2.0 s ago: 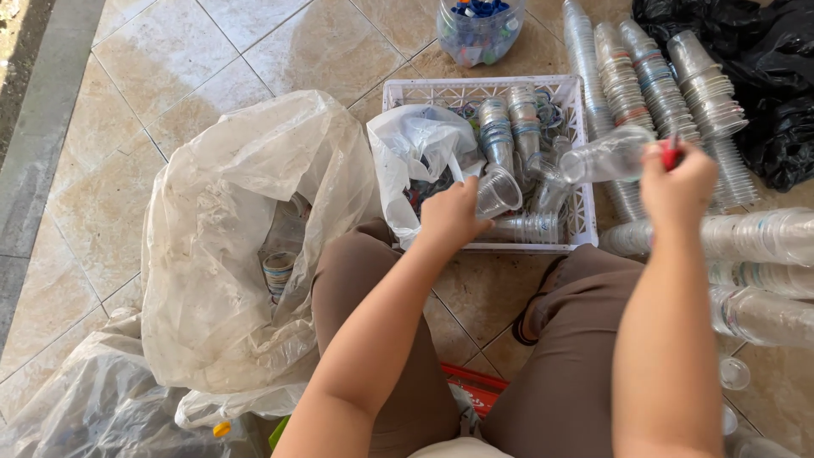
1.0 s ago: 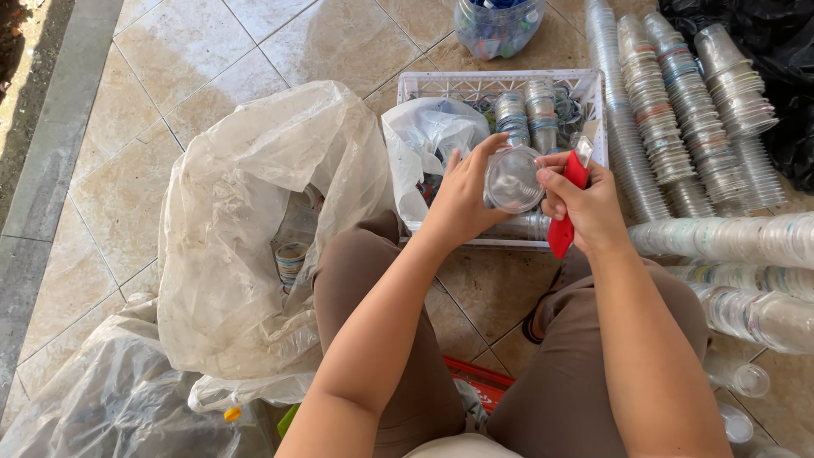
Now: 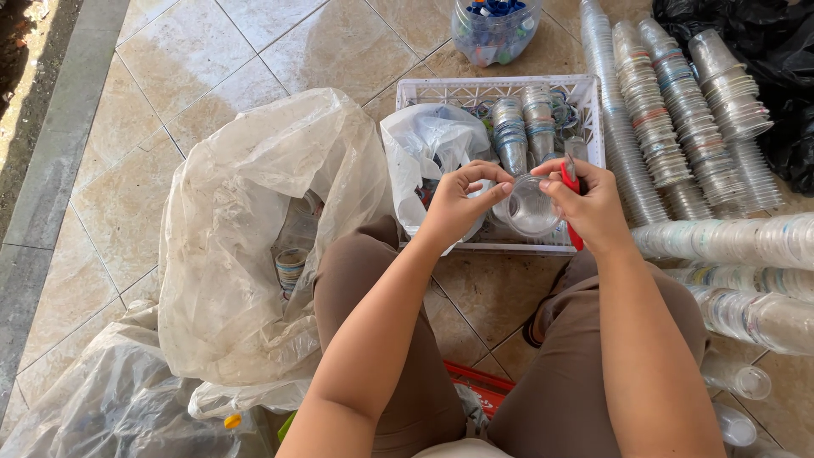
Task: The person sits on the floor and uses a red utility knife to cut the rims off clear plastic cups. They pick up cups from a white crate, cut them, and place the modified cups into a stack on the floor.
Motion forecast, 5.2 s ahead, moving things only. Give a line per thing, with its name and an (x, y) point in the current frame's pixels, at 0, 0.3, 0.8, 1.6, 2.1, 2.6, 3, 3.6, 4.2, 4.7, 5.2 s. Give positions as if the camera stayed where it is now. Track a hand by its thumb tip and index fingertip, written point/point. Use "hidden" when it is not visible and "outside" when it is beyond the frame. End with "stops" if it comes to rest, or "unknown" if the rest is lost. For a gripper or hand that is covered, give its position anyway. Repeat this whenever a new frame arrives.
red utility knife: (571, 197) (567, 208) (528, 208) (529, 211) (522, 210) (525, 214) (525, 217) stops
clear plastic cup: (530, 206) (505, 193) (492, 168) (480, 157) (480, 149) (482, 156) (483, 167) (482, 176) stops
left hand: (511, 184)/(511, 181) (485, 176)/(487, 176) (468, 169)/(471, 168) (468, 166)/(470, 161) (466, 162)/(471, 160) (477, 168)/(479, 169) (472, 167)/(477, 169) (468, 164)/(477, 164) (470, 162)/(477, 165) (469, 168)/(478, 172) (474, 170)/(478, 173)
right hand: (542, 185)/(541, 174) (551, 173)/(543, 163) (520, 185)/(523, 166) (516, 187)/(525, 157) (512, 192)/(518, 162) (515, 191)/(523, 160) (513, 195)/(519, 164) (517, 193)/(515, 177) (519, 191)/(514, 176) (516, 194)/(510, 181) (519, 191)/(517, 175)

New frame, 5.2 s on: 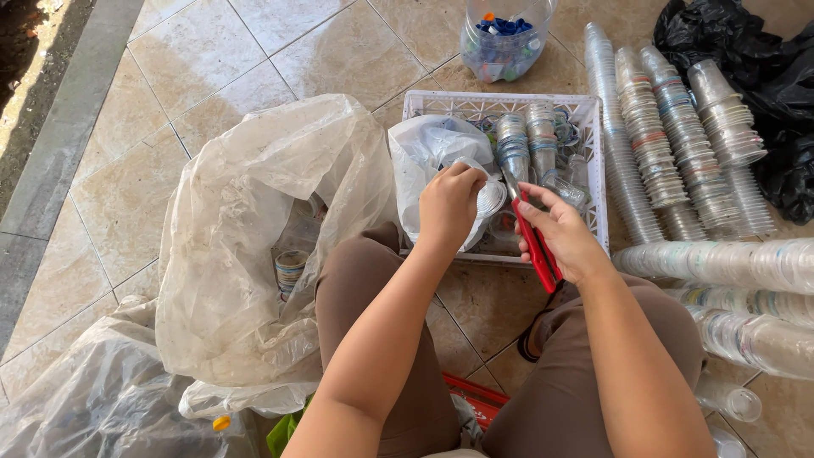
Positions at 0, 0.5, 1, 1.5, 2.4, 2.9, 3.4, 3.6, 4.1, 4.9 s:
red utility knife: (530, 232) (528, 236) (528, 241) (528, 243) (527, 242) (525, 243) (549, 236) (557, 231) (567, 209) (549, 248)
clear plastic cup: (488, 191) (484, 186) (484, 186) (478, 185) (478, 193) (482, 197) (499, 208) (511, 215) (534, 187) (489, 193)
left hand: (479, 180)/(483, 183) (481, 182)/(484, 183) (481, 181)/(485, 187) (482, 186)/(487, 191) (481, 186)/(485, 189) (479, 184)/(484, 187) (487, 191)/(488, 189) (500, 195)/(497, 189) (524, 236)/(508, 159) (479, 215)/(487, 165)
right hand: (522, 203)/(520, 187) (517, 206)/(516, 191) (516, 208)/(513, 193) (515, 211)/(513, 196) (512, 213)/(510, 198) (511, 214)/(509, 197) (520, 205)/(527, 195) (526, 202)/(533, 195) (545, 188)/(554, 191) (531, 222)/(521, 216)

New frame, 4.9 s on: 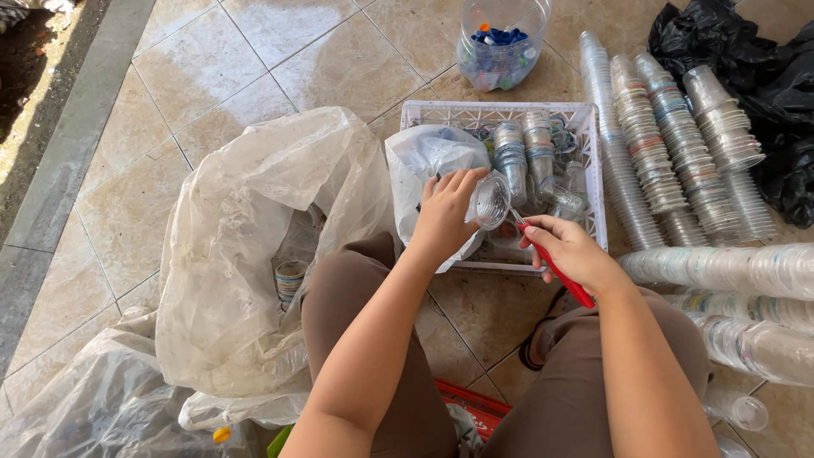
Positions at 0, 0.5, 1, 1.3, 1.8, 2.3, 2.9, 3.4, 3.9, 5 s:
red utility knife: (549, 256) (553, 256) (555, 255) (556, 259) (555, 252) (548, 238) (547, 240) (543, 247) (541, 247) (532, 235)
clear plastic cup: (488, 201) (485, 211) (480, 209) (481, 209) (485, 216) (487, 218) (490, 219) (485, 220) (485, 221) (486, 226)
left hand: (478, 222)/(486, 173) (467, 228)/(490, 188) (469, 225)/(480, 180) (470, 224)/(485, 184) (461, 230)/(479, 190) (464, 225)/(480, 188) (466, 229)/(482, 191) (461, 224)/(479, 191) (462, 227)/(478, 194) (462, 231)/(478, 198)

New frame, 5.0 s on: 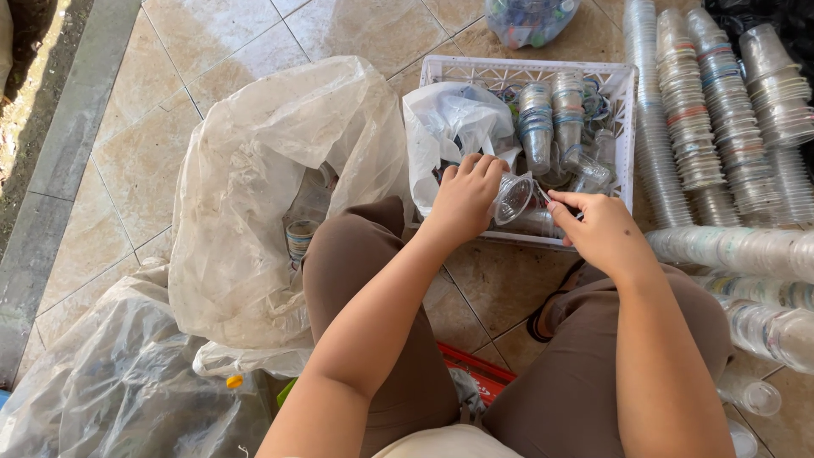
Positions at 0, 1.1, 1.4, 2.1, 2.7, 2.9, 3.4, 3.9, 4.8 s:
red utility knife: (560, 210) (557, 205) (556, 204) (554, 205) (554, 197) (581, 214) (577, 204) (572, 201) (584, 201)
clear plastic cup: (510, 198) (512, 205) (511, 206) (505, 207) (493, 206) (499, 201) (510, 185) (511, 185) (518, 198)
left hand: (483, 202)/(503, 168) (480, 212)/(500, 173) (479, 216)/(499, 175) (480, 224)/(488, 185) (466, 217)/(476, 183) (475, 216)/(488, 175) (522, 212)/(499, 153) (522, 215)/(507, 157) (541, 230)/(520, 158)
right hand: (558, 209)/(553, 199) (555, 207)/(550, 193) (555, 207)/(548, 191) (555, 211)/(547, 194) (553, 197)/(545, 184) (574, 178)/(560, 170) (551, 182)/(551, 171) (547, 188)/(546, 174) (608, 168)/(559, 166)

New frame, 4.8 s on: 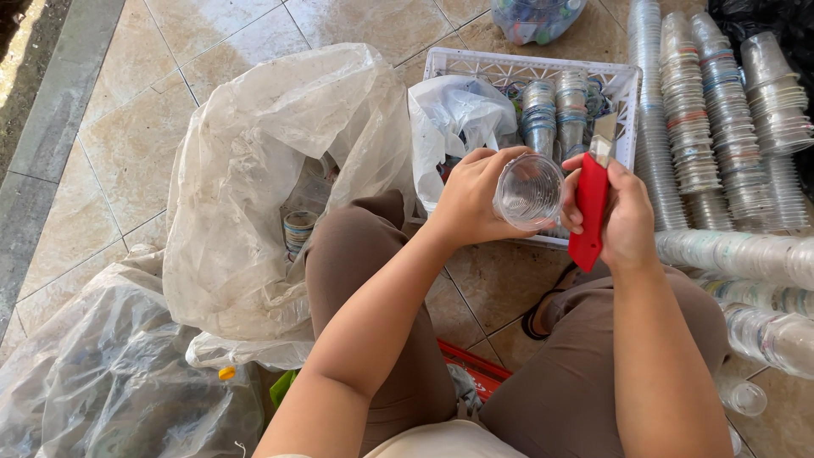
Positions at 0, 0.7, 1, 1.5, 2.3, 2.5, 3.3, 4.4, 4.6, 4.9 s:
red utility knife: (591, 197) (589, 182) (592, 179) (589, 180) (577, 186) (576, 186) (571, 187) (568, 187) stops
left hand: (550, 226)/(532, 151) (518, 203)/(516, 147) (519, 218)/(530, 163) (517, 212)/(543, 160) (512, 209)/(539, 165) (509, 208)/(537, 164) (507, 203)/(528, 159) (506, 210)/(525, 169) (501, 202)/(520, 161) (500, 206)/(515, 164)
right hand: (618, 165)/(567, 162) (576, 186)/(582, 165) (612, 173)/(604, 200) (604, 171)/(601, 187) (590, 173)/(597, 199) (588, 174)/(594, 201) (584, 174)/(592, 201) (581, 174)/(593, 219) stops

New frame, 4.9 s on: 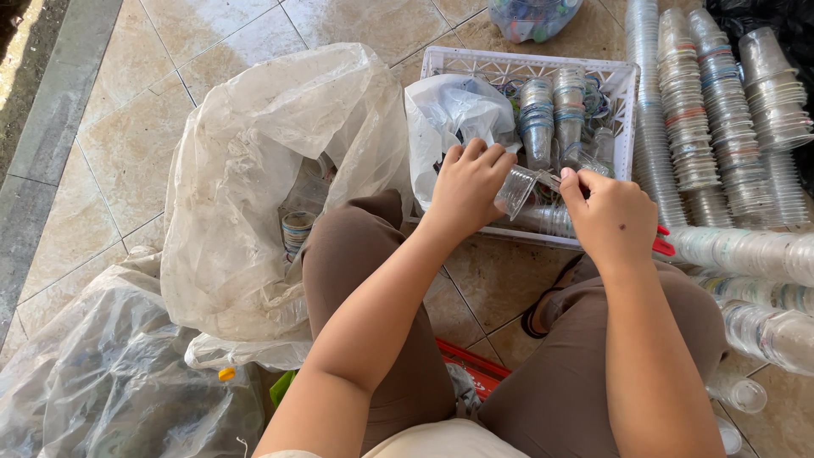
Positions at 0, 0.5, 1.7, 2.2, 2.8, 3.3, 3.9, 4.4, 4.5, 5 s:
red utility knife: (557, 186) (551, 190) (542, 194) (547, 190) (548, 192) stops
clear plastic cup: (513, 191) (509, 201) (500, 207) (505, 207) (505, 209) stops
left hand: (495, 204)/(510, 162) (493, 215)/(500, 177) (495, 230)/(486, 192) (496, 229)/(495, 186) (496, 236)/(500, 187) (495, 240)/(494, 191) (496, 242)/(491, 195) (499, 241)/(491, 194) (500, 241)/(491, 195) (507, 240)/(490, 198)
right hand: (573, 169)/(590, 215) (555, 174)/(575, 206) (550, 176)/(574, 209) (555, 172)/(575, 206) (552, 178)/(578, 212) stops

